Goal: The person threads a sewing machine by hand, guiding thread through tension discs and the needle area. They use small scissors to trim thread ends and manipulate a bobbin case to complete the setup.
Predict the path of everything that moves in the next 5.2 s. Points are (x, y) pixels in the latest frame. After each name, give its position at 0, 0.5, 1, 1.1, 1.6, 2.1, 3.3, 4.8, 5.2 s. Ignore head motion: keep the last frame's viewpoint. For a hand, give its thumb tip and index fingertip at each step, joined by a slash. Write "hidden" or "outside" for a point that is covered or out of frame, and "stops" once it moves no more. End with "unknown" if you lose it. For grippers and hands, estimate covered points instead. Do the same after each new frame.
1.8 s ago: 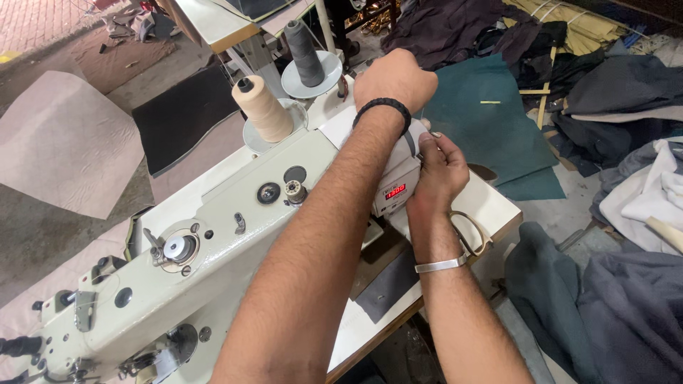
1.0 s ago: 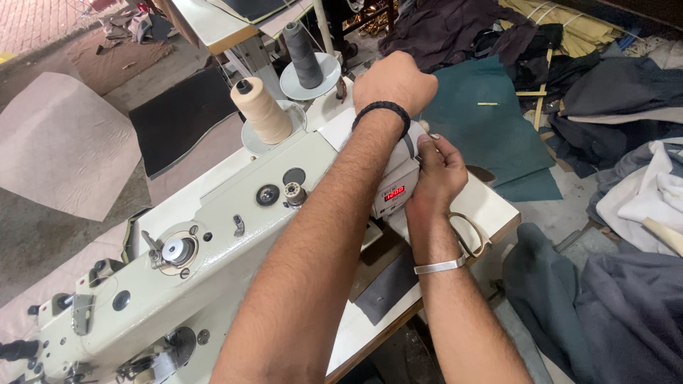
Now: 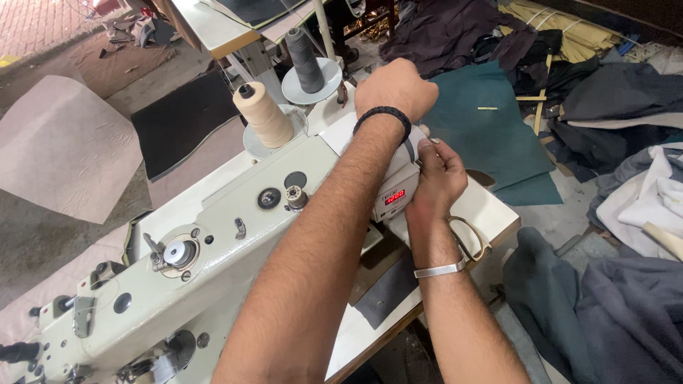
metal bobbin full of cream thread: (424, 131) (422, 130) (422, 129) (422, 128) (422, 129) (423, 130) hidden outside outside
purple thread snips: hidden hidden hidden hidden hidden hidden hidden (266, 355) (278, 336)
left hand: (417, 92)/(410, 89) (417, 96)/(413, 95) (417, 98)/(413, 96) (417, 97)/(413, 95) (418, 97)/(413, 94) (417, 99)/(411, 97) (422, 92)/(415, 88) outside outside
right hand: (426, 144)/(433, 140) (426, 143)/(432, 139) (425, 142)/(432, 138) (425, 143)/(432, 139) (426, 142)/(433, 138) (426, 141)/(430, 139) (428, 122)/(417, 127) outside (302, 331)/(300, 298)

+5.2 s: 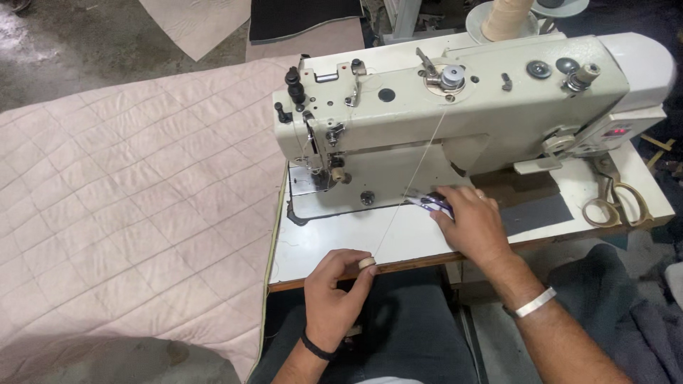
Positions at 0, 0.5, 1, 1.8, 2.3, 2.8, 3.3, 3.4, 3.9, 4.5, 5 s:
metal bobbin full of cream thread: (366, 262) (368, 264) (377, 270) (413, 174) (445, 86) hidden hidden hidden hidden (457, 79) (457, 79)
silver metal bobbin: (452, 76) (452, 76) (452, 76) (452, 76) (472, 90) (493, 105) (469, 197) (470, 202) (469, 209) (441, 224) (399, 236)
purple thread snips: (429, 204) (408, 247) (402, 250) (499, 177) (465, 55) (568, 83) (535, 192) (537, 197) (549, 197) (516, 216) (504, 215)
left hand: (372, 269)/(367, 257) (373, 270)/(369, 261) (381, 276)/(378, 267) (439, 125)/(445, 104) (441, 99)/(445, 74) (451, 86)/(465, 62) (447, 84)/(456, 66) (447, 85)/(459, 66) (440, 104)/(456, 68) (443, 240)/(438, 215) (404, 246)/(397, 230)
right hand: (433, 215)/(443, 187) (425, 246)/(412, 258) (414, 251)/(408, 266) (461, 181)/(459, 188) (454, 84)/(458, 63) (490, 114)/(488, 99) (464, 203)/(459, 195) (464, 207)/(458, 199) (478, 208)/(462, 201) (458, 221)/(437, 225) (477, 188)/(487, 180)

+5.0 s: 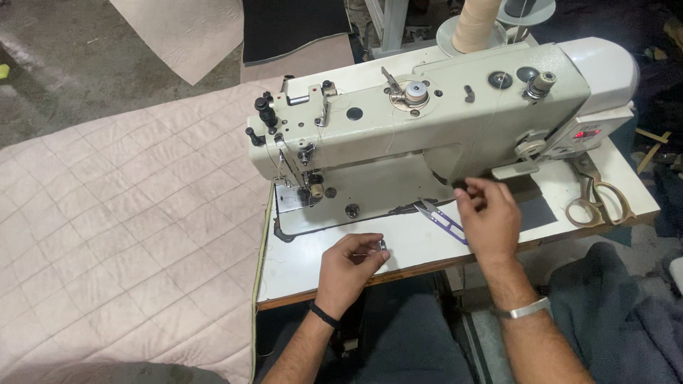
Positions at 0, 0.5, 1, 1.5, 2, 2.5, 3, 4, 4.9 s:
silver metal bobbin: (381, 245) (412, 254) (418, 275) (402, 259) (399, 245) (402, 245) (406, 254) (397, 260) (415, 265)
left hand: (387, 255)/(381, 239) (412, 268)/(412, 245) (416, 289)/(420, 266) (403, 274)/(405, 250) (398, 271)/(400, 235) (404, 270)/(404, 235) (404, 267)/(401, 242) (394, 275)/(398, 252) (407, 275)/(412, 254)
right hand: (456, 193)/(465, 185) (442, 217)/(441, 218) (440, 259)/(429, 244) (437, 264)/(435, 258) (431, 265)/(425, 258) (420, 263)/(418, 253) (422, 266)/(418, 257) (414, 261)/(410, 256) (425, 257)/(418, 252)

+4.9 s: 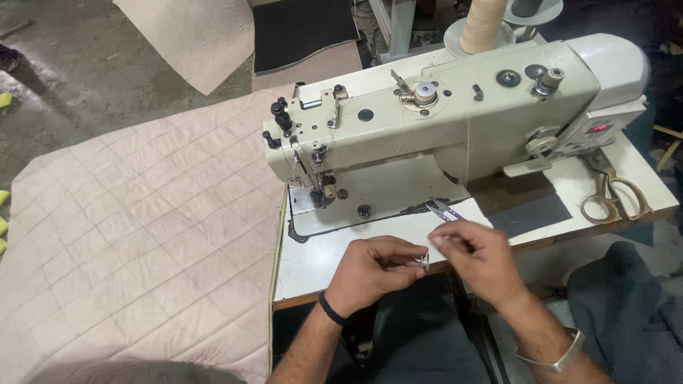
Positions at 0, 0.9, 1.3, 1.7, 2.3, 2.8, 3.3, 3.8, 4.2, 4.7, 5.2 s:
silver metal bobbin: (424, 260) (419, 254) (410, 246) (423, 242) (519, 200) outside (659, 90) (622, 79) (623, 81) stops
left hand: (416, 270)/(420, 249) (410, 262)/(415, 240) (406, 256)/(410, 236) (418, 250)/(423, 228) (533, 218)/(555, 152) outside/(654, 64) outside/(676, 7) (671, 21)/(648, 25) (678, 17)/(652, 28) (672, 13)/(654, 17) (673, 13)/(657, 13)
right hand: (434, 253)/(427, 248) (425, 254)/(421, 249) (416, 261)/(413, 258) (429, 247)/(426, 238) (526, 208)/(537, 184) outside (662, 72)/(660, 65) (631, 82)/(621, 79) (631, 98)/(622, 93) (620, 95)/(616, 96) (620, 92)/(622, 91)

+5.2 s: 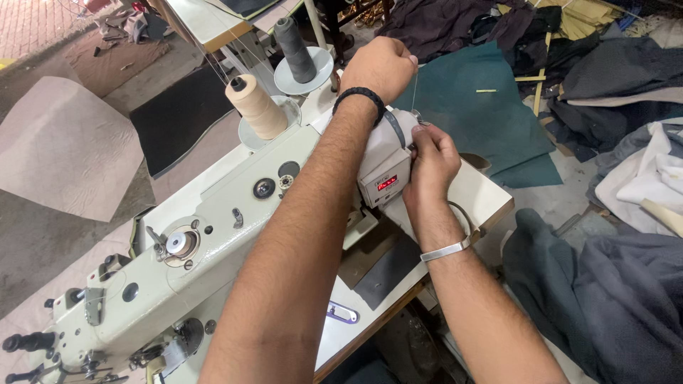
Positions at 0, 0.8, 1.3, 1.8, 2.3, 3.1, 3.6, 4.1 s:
left hand: (412, 61)/(407, 59) (400, 82)/(393, 74) (400, 83)/(394, 75) stops

